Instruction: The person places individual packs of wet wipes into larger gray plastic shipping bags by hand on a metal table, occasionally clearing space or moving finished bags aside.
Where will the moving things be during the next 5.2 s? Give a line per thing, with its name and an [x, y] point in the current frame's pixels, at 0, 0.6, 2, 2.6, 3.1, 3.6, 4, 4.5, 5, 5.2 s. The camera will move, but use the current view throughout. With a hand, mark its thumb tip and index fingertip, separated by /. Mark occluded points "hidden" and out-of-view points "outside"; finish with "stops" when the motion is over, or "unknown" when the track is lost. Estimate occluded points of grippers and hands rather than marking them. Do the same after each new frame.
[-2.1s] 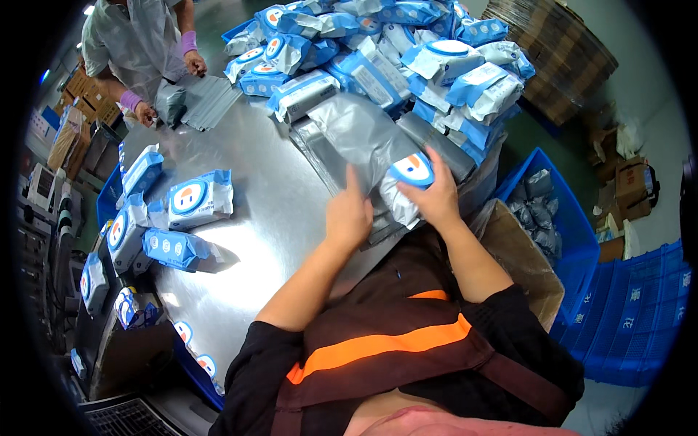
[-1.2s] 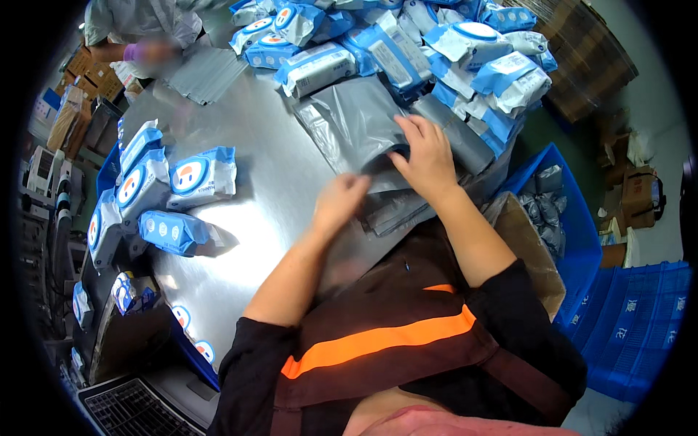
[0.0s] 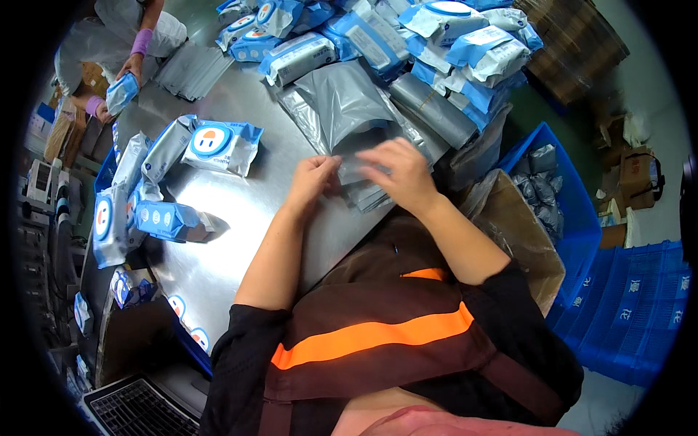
gray plastic shipping bag: [349, 114] [356, 122] [537, 167] hidden hidden hidden hidden hidden hidden hidden
blue and white wet wipes pack: [222, 146] [222, 146] [230, 154] [272, 174] [411, 141] [382, 141] [378, 136] [411, 138] hidden hidden
gray plastic shipping bag: hidden hidden [355, 126] [355, 126] [341, 111] [333, 93] [341, 86] [362, 90] [351, 109] [346, 115]
left hand: [339, 159]/[336, 173] [327, 158]/[325, 152] [248, 173]/[228, 139] [277, 215]/[253, 181] [351, 142]/[349, 139] [348, 122]/[346, 117] [338, 138]/[327, 116] [365, 168]/[350, 134] [350, 180]/[343, 162] [338, 170]/[335, 175]
right hand: [363, 168]/[366, 159] [519, 257]/[525, 251] [559, 187]/[550, 180] [303, 209]/[301, 155] [437, 175]/[436, 130] [410, 182]/[395, 141] [389, 172]/[394, 127] [398, 152]/[419, 114] [384, 121]/[389, 82] [383, 141]/[391, 110]

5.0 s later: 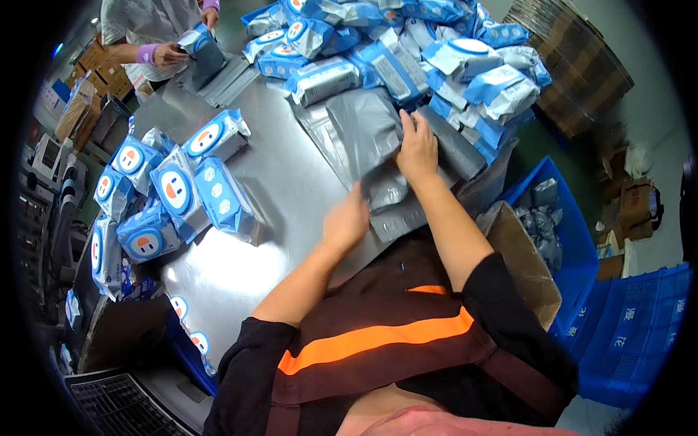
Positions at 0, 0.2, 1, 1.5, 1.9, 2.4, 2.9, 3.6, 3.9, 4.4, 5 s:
gray plastic shipping bag: [368, 136] [363, 141] [364, 147] [365, 141] [367, 151] [367, 135] [358, 132] [547, 207] hidden hidden hidden
blue and white wet wipes pack: [227, 198] [227, 198] [227, 198] [227, 198] [227, 198] [227, 198] [227, 198] [226, 204] [313, 144] [463, 163] [413, 166]
gray plastic shipping bag: hidden hidden hidden hidden hidden hidden hidden [382, 147] [382, 147] [365, 147] [360, 138]
left hand: [362, 203]/[356, 186] [351, 193]/[347, 198] [341, 184]/[342, 201] [337, 184]/[339, 202] [336, 189]/[338, 206] [332, 179]/[347, 158] [333, 151]/[328, 145] [228, 211]/[197, 183] [308, 157]/[300, 141] [378, 172]/[369, 141] [383, 189]/[372, 159]
right hand: [397, 149]/[405, 113] [395, 168]/[404, 139] [410, 205]/[411, 203] [343, 199]/[349, 190] [494, 259]/[494, 261] [410, 179]/[396, 166] [385, 132]/[390, 134] [560, 221]/[565, 217] [408, 184]/[410, 137] [502, 168]/[460, 150] [417, 185]/[432, 144]

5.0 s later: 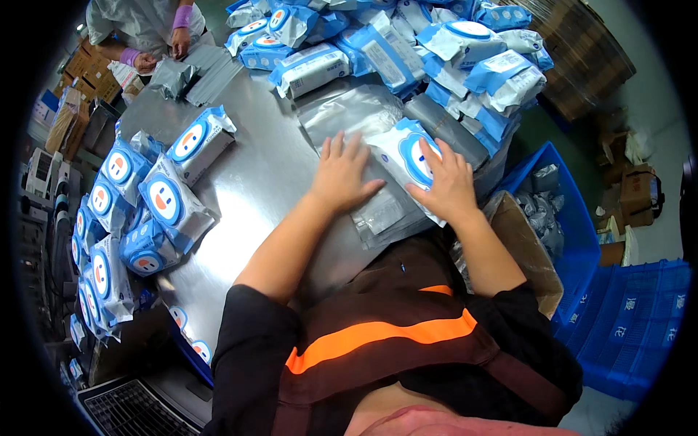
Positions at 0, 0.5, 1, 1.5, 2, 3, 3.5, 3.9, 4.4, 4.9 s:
blue and white wet wipes pack: [412, 161] [423, 197] [399, 184] [398, 184] hidden hidden hidden hidden hidden hidden
gray plastic shipping bag: [354, 131] [357, 132] [356, 125] [365, 116] [357, 115] [356, 151] [354, 143] [356, 133] [414, 200] hidden
blue and white wet wipes pack: [201, 144] [201, 144] [201, 144] [201, 144] [201, 144] [201, 144] [201, 144] [201, 144] [201, 144] [238, 78]
left hand: [380, 185]/[369, 153] [372, 187]/[366, 184] [360, 167]/[358, 161] [367, 185]/[348, 148] [366, 189]/[345, 144] [319, 191]/[311, 164] [322, 197]/[338, 179] [328, 154]/[323, 140] [273, 149]/[257, 120] [241, 108]/[211, 81]
right hand: [417, 181]/[432, 137] [440, 221]/[431, 180] [409, 219]/[409, 181] [390, 203]/[404, 159] [389, 134]/[380, 91] [492, 243]/[494, 252] [402, 189]/[385, 176] [387, 134]/[388, 144] [452, 200]/[436, 177] [537, 186]/[555, 170]

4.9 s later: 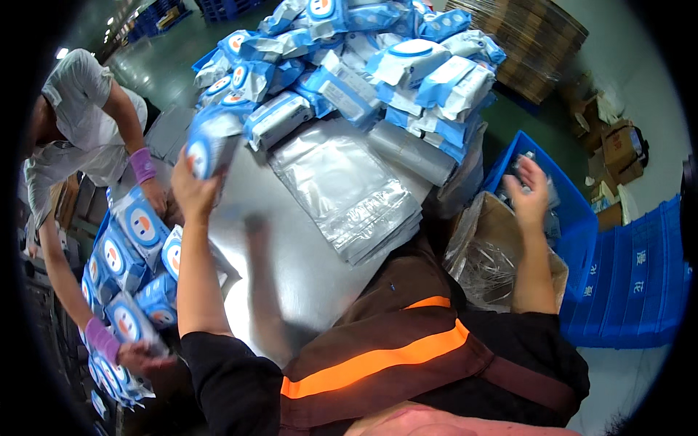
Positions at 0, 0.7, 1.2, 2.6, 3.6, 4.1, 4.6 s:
blue and white wet wipes pack: [212, 140] [378, 170] [386, 210] [340, 186] hidden hidden hidden
gray plastic shipping bag: [344, 187] [344, 187] [317, 163] [302, 166] [317, 184] [311, 201] [331, 200]
left hand: [220, 167]/[189, 146] [352, 200]/[327, 164] [333, 183]/[331, 180] [340, 216]/[339, 212] [342, 235]/[334, 241] [326, 231]/[332, 248] [327, 238]/[331, 248]
right hand: [508, 178]/[522, 157] [405, 178]/[402, 151] [419, 229]/[406, 193] [371, 187]/[353, 161] [375, 194]/[375, 174] [337, 244]/[339, 233] [510, 272]/[514, 270]

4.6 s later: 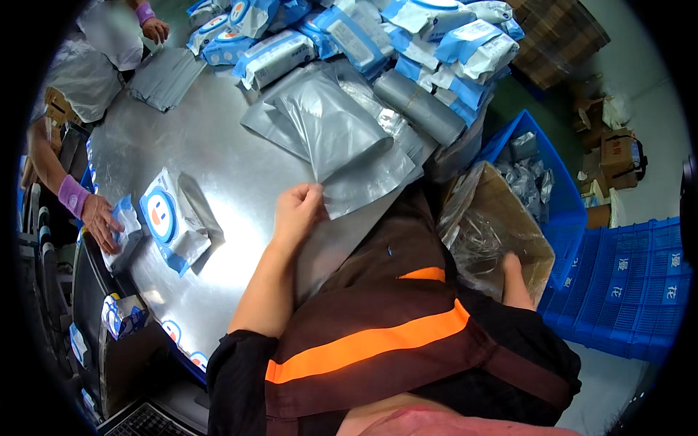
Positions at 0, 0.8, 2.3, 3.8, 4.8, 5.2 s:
gray plastic shipping bag: [338, 140] [327, 124] hidden hidden hidden hidden
blue and white wet wipes pack: [173, 221] [173, 221] [389, 74] [418, 139] [408, 148] [382, 166]
gray plastic shipping bag: hidden hidden [321, 118] [322, 113] [341, 111] [351, 124]
left hand: [317, 189]/[321, 200] [302, 143]/[298, 139] [351, 146]/[332, 115] [342, 152]/[337, 152] [370, 162]/[368, 118] [354, 185]/[332, 149]
right hand: [499, 248]/[503, 246] [361, 116]/[365, 135] [387, 100]/[410, 53] [431, 171]/[423, 125] [404, 132]/[407, 117] [376, 168]/[402, 116]

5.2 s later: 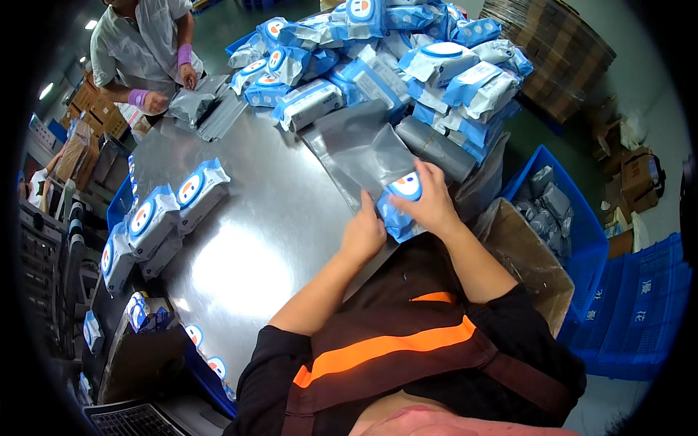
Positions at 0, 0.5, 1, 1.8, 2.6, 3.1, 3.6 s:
gray plastic shipping bag: [376, 166] [358, 158] [354, 165] [356, 172] [353, 166] [355, 177] [542, 192]
blue and white wet wipes pack: [202, 193] [202, 193] [202, 193] [202, 193] [202, 193] [202, 193] [256, 123]
left hand: [379, 220]/[360, 188] [376, 225]/[353, 196] [360, 214]/[351, 211] [337, 215]/[345, 229] [330, 209]/[337, 183] [338, 196]/[335, 180] [255, 142]/[232, 112]
right hand: [397, 204]/[420, 158] [387, 178]/[388, 132] [390, 185]/[391, 167] [381, 228]/[383, 224] [397, 186]/[395, 184] [378, 169]/[373, 172] [562, 206]/[558, 204]

